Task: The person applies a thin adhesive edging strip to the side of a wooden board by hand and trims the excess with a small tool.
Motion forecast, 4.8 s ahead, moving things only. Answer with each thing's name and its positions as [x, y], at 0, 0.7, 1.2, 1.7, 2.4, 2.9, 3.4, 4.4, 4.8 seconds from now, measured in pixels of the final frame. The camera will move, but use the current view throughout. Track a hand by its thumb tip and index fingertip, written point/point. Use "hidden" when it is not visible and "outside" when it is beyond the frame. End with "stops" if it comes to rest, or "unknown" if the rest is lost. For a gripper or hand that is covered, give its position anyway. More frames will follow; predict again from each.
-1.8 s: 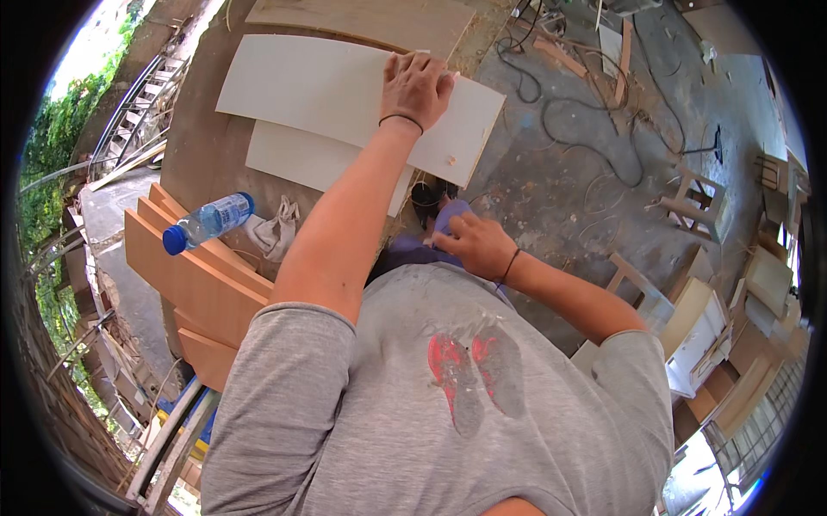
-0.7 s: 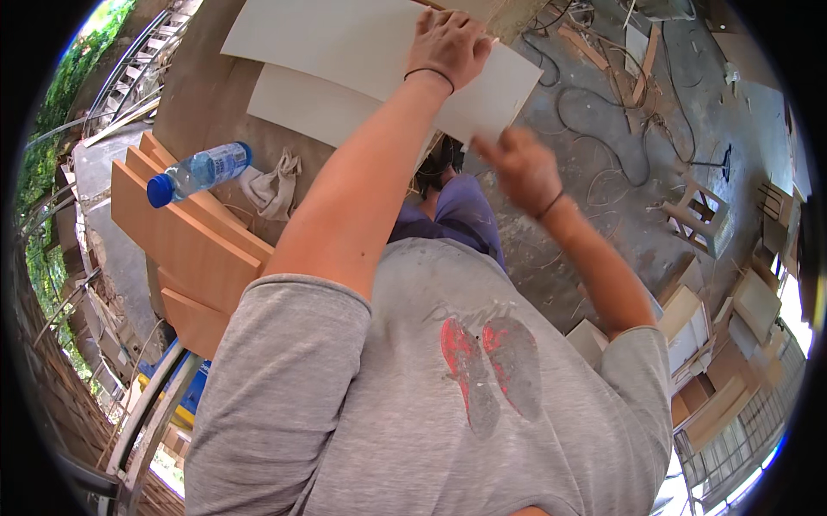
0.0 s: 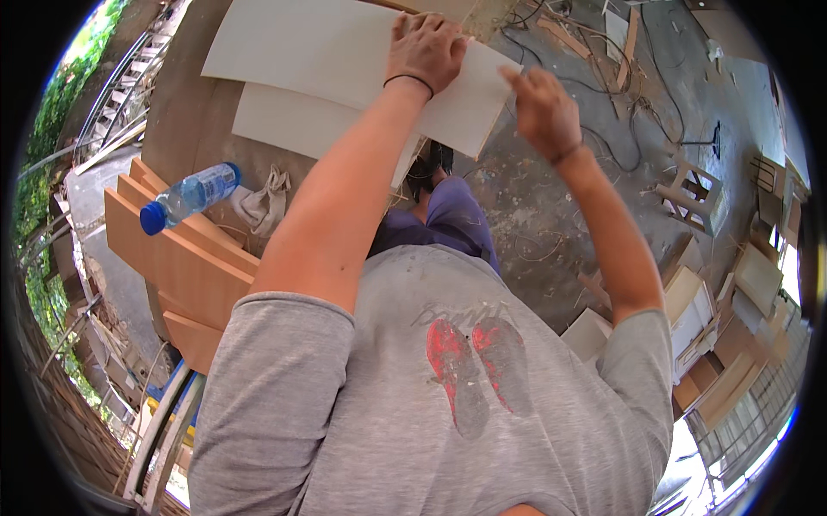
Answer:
left hand: [462, 39]/[457, 28] [454, 36]/[453, 29] [452, 34]/[448, 28] [449, 33]/[447, 28] [449, 33]/[447, 26] [451, 36]/[451, 27] [450, 36]/[450, 27] [448, 35]/[449, 26] [470, 142]/[467, 124]
right hand: [523, 109]/[503, 89] [478, 167]/[459, 159] [507, 110]/[503, 99] [511, 96]/[500, 79] [458, 213]/[438, 202] [486, 171]/[470, 156] [483, 186]/[460, 178] [460, 194]/[444, 186] [550, 161]/[552, 142]

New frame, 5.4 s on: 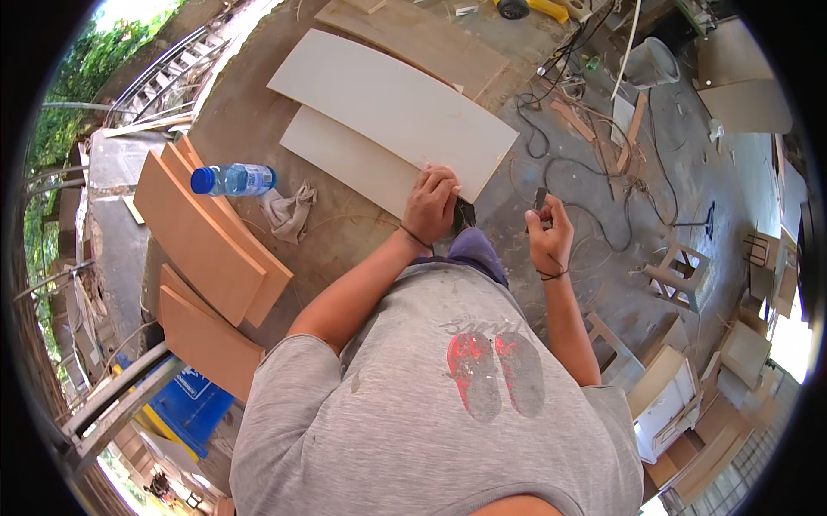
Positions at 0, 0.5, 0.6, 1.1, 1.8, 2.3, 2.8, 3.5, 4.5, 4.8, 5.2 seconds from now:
long laminated board, white on one face and wood-grain on the other: [394, 110] [395, 110] [397, 110] [386, 116] [374, 110] [340, 100] [343, 110] [391, 118] [388, 113] [387, 112] [354, 77]
flat metal scraper blade: [540, 199] [536, 159] [550, 158] [534, 145] [547, 170] [562, 185] [568, 159] [578, 211] [594, 199] [594, 197] [598, 143]
left hand: [460, 195]/[460, 190] [456, 222]/[451, 220] [454, 214]/[447, 212] [396, 167]/[409, 166] [369, 172]/[393, 166] [337, 163]/[368, 148] [336, 164]/[366, 145] [365, 159]/[407, 139] [350, 154]/[385, 131] [349, 150]/[385, 134] [343, 141]/[359, 140]
right hand: [530, 215]/[536, 198] [527, 177]/[528, 160] [526, 164]/[526, 147] [523, 164]/[512, 149] [537, 193]/[528, 178] [544, 197]/[537, 186] [546, 177]/[545, 166] [543, 228]/[541, 205] [553, 217]/[558, 191] [554, 217]/[559, 192] [551, 155]/[547, 150]

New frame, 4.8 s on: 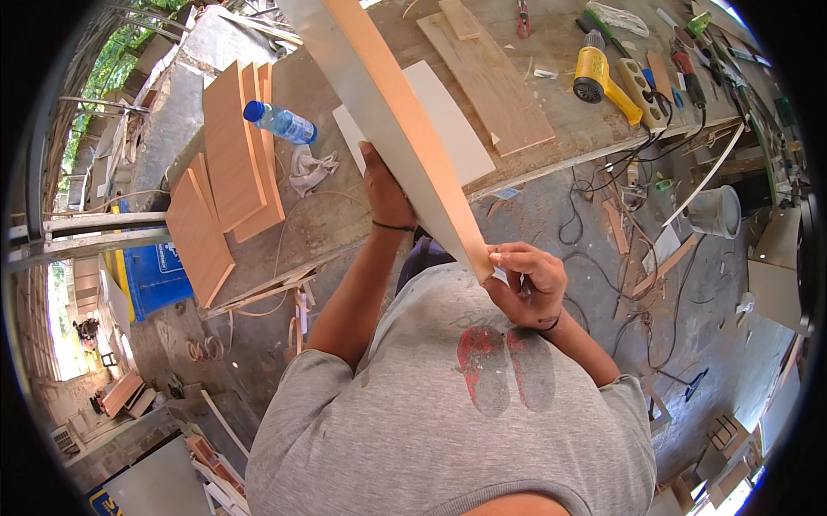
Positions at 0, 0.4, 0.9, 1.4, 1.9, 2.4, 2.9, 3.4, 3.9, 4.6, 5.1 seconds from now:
long laminated board, white on one face and wood-grain on the other: [392, 129] [398, 89] [455, 70] [465, 154] [445, 170] [456, 168] [462, 174] [453, 174] [466, 168] [474, 168] [469, 174]
flat metal scraper blade: [500, 272] [551, 233] [568, 212] [581, 196] [534, 69] [539, 70] [544, 71] [500, 56] stops
small white edge trimmer: [545, 74] [545, 74] [545, 74] [545, 74] hidden hidden hidden [536, 75] [598, 110] [586, 164] [583, 161]
left hand: [358, 145]/[398, 147] [360, 136]/[380, 142] [379, 162]/[355, 165] [400, 211]/[395, 202] [414, 226]/[409, 207] [381, 239]/[367, 236] [366, 253]/[368, 249] [358, 256]/[362, 255] [373, 205]/[356, 188] [432, 183]/[435, 152] [441, 189]/[443, 155]
right hand: [485, 281]/[492, 258] [523, 230]/[521, 224] [556, 214]/[555, 208] [554, 200]/[553, 189] [509, 79]/[511, 73] [525, 61]/[520, 44] [557, 71]/[551, 64] [534, 78]/[531, 69] [599, 109]/[596, 101] [592, 157]/[593, 162] [598, 161]/[604, 169]

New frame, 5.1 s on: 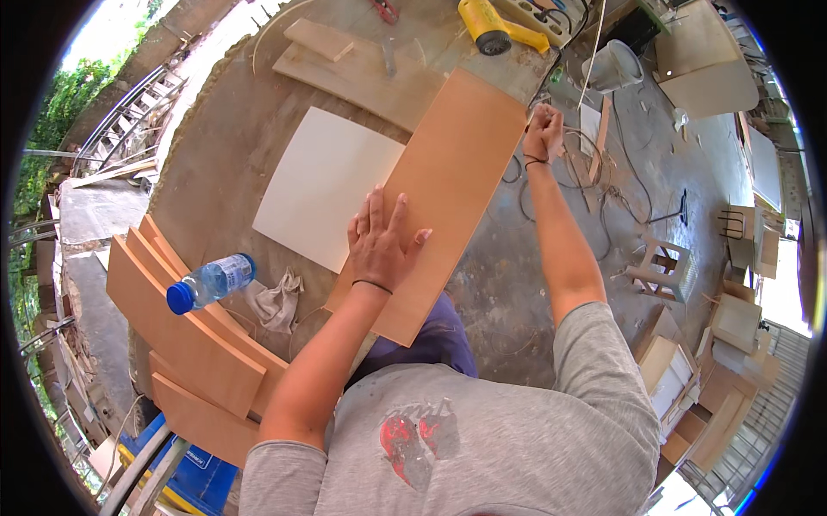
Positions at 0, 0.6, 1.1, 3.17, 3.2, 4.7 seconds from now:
long laminated board, white on one face and wood-grain on the other: [439, 200] hidden hidden [439, 210] [430, 202] [359, 210]
small white edge trimmer: [531, 117] [530, 119] [525, 128] hidden hidden [496, 250]
right hand: [536, 106]/[542, 109] [536, 102]/[542, 105] [528, 118]/[531, 122] [464, 329]/[465, 310] [470, 324]/[468, 306] [495, 229]/[493, 222]

